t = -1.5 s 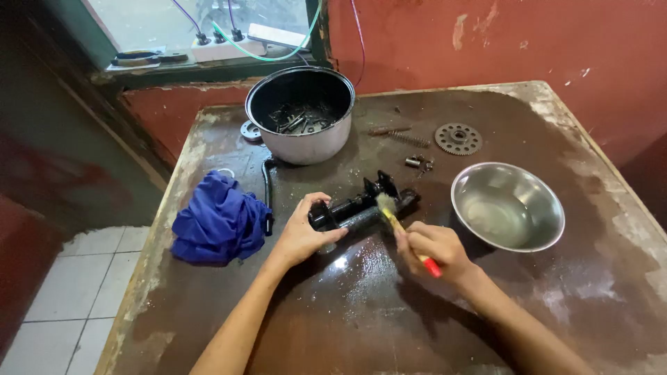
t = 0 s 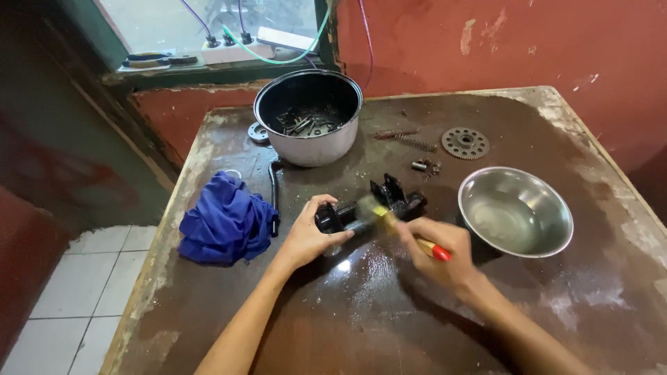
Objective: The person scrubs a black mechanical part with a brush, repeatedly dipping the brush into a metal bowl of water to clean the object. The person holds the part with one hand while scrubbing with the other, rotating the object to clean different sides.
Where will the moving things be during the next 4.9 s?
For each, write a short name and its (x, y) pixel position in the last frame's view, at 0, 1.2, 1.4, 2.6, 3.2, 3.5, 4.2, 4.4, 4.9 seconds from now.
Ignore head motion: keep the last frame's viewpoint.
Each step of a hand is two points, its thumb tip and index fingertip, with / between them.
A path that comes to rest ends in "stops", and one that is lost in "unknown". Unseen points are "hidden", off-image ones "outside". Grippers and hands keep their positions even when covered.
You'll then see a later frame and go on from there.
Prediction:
yellow paintbrush with red tip: (402, 228) (402, 229) (399, 231) (403, 228) (404, 228) (404, 228) (393, 240) (394, 234) (395, 231)
left hand: (349, 236)/(334, 203) (353, 240)/(325, 194) (353, 241)/(327, 199) (350, 237)/(322, 191) (350, 238)/(324, 193) (351, 238)/(324, 192) (350, 239)/(328, 202) stops
right hand: (400, 229)/(400, 232) (400, 229)/(399, 230) (397, 236)/(395, 234) (401, 231)/(404, 234) (402, 233)/(404, 233) (400, 232)/(403, 235) (392, 243)/(392, 243) (393, 241)/(393, 238) (389, 234)/(392, 236)

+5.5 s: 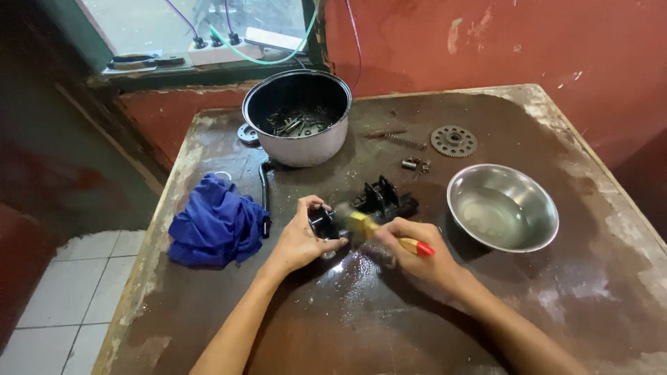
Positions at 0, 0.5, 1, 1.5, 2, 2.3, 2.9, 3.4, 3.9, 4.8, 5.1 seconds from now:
yellow paintbrush with red tip: (384, 231) (477, 203) (545, 191) (430, 209) (410, 234) (415, 225) (399, 234) (403, 225) (384, 246) (388, 237) (389, 234)
right hand: (379, 236)/(375, 238) (475, 183)/(480, 208) (540, 172)/(553, 190) (432, 191)/(436, 205) (406, 231)/(411, 241) (411, 223)/(417, 235) (391, 243)/(395, 246) (396, 230)/(394, 232) (385, 243)/(383, 240) (380, 236)/(378, 237) (381, 237)/(379, 237)

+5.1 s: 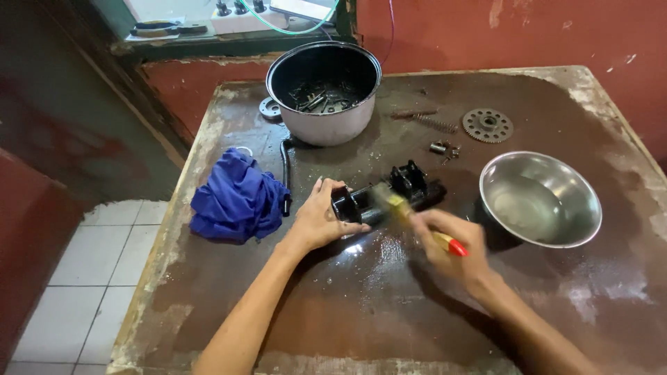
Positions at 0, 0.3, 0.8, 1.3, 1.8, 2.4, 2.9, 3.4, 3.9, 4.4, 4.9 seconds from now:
yellow paintbrush with red tip: (416, 220) (417, 218) (410, 229) (425, 216) (413, 233) (408, 236) (421, 220) (419, 222) (405, 228) (424, 216) (413, 224)
right hand: (408, 223)/(405, 222) (413, 222)/(411, 220) (413, 223)/(412, 224) (418, 217)/(418, 220) (410, 231)/(407, 230) (405, 235)/(401, 234) (413, 225)/(411, 223) (412, 228)/(412, 227) (408, 230)/(407, 228) (414, 222)/(411, 220) (409, 230)/(403, 231)

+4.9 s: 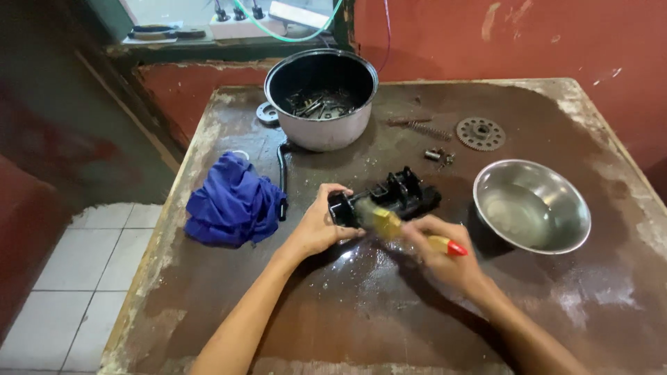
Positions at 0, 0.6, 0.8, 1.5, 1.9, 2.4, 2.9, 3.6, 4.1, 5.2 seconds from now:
yellow paintbrush with red tip: (409, 230) (390, 205) (378, 202) (377, 203) (390, 197) (384, 204) (341, 228) (367, 230) (378, 288) (418, 221)
left hand: (362, 235)/(343, 191) (362, 236)/(341, 184) (361, 234)/(338, 177) (361, 238)/(338, 175) (353, 236)/(339, 177) (345, 235)/(335, 197) (340, 231)/(334, 198) (342, 237)/(333, 200) (345, 239)/(335, 195) (360, 234)/(344, 194)
right hand: (405, 236)/(399, 237) (378, 210)/(378, 208) (373, 200)/(376, 202) (373, 196)/(377, 202) (378, 196)/(382, 202) (374, 203)/(378, 207) (339, 226)/(348, 232) (356, 226)/(360, 232) (366, 283)/(381, 289) (411, 225)/(412, 226)

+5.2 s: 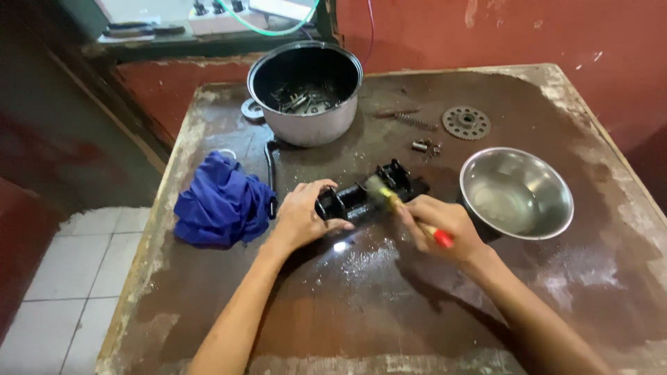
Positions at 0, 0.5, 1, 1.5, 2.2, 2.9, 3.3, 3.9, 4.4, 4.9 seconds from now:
yellow paintbrush with red tip: (406, 211) (409, 224) (409, 217) (416, 218) (412, 221) (401, 238) (419, 220) (417, 218) (410, 228) (403, 234)
right hand: (400, 215)/(402, 217) (410, 221)/(411, 221) (402, 221)/(407, 226) (408, 222)/(410, 226) (409, 225)/(410, 229) (403, 231)/(407, 234) (411, 222)/(414, 228) (409, 224)/(415, 229) (409, 226)/(416, 231) (406, 228)/(411, 232)

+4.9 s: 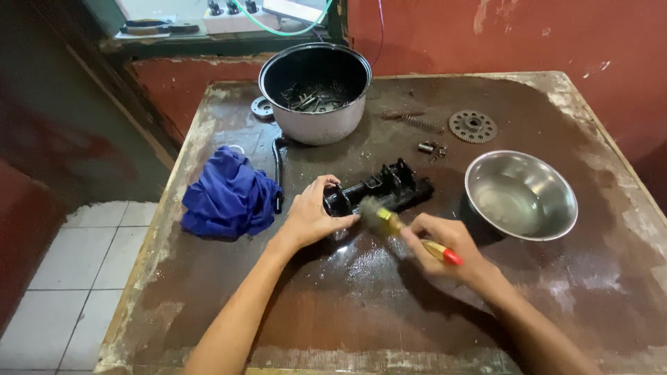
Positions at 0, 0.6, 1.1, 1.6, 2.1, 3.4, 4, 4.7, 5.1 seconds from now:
yellow paintbrush with red tip: (407, 231) (400, 229) (419, 213) (432, 215) (427, 220) (415, 215) (414, 205) (426, 205) (422, 213)
left hand: (355, 218)/(335, 182) (354, 217)/(334, 182) (355, 218)/(334, 185) (344, 210)/(329, 179) (341, 204)/(325, 172) stops
right hand: (410, 226)/(415, 230) (404, 227)/(409, 231) (412, 217)/(419, 226) (425, 216)/(428, 224) (426, 213)/(433, 226) (417, 209)/(419, 218) (411, 203)/(412, 211) (420, 199)/(420, 213) (422, 201)/(424, 216)

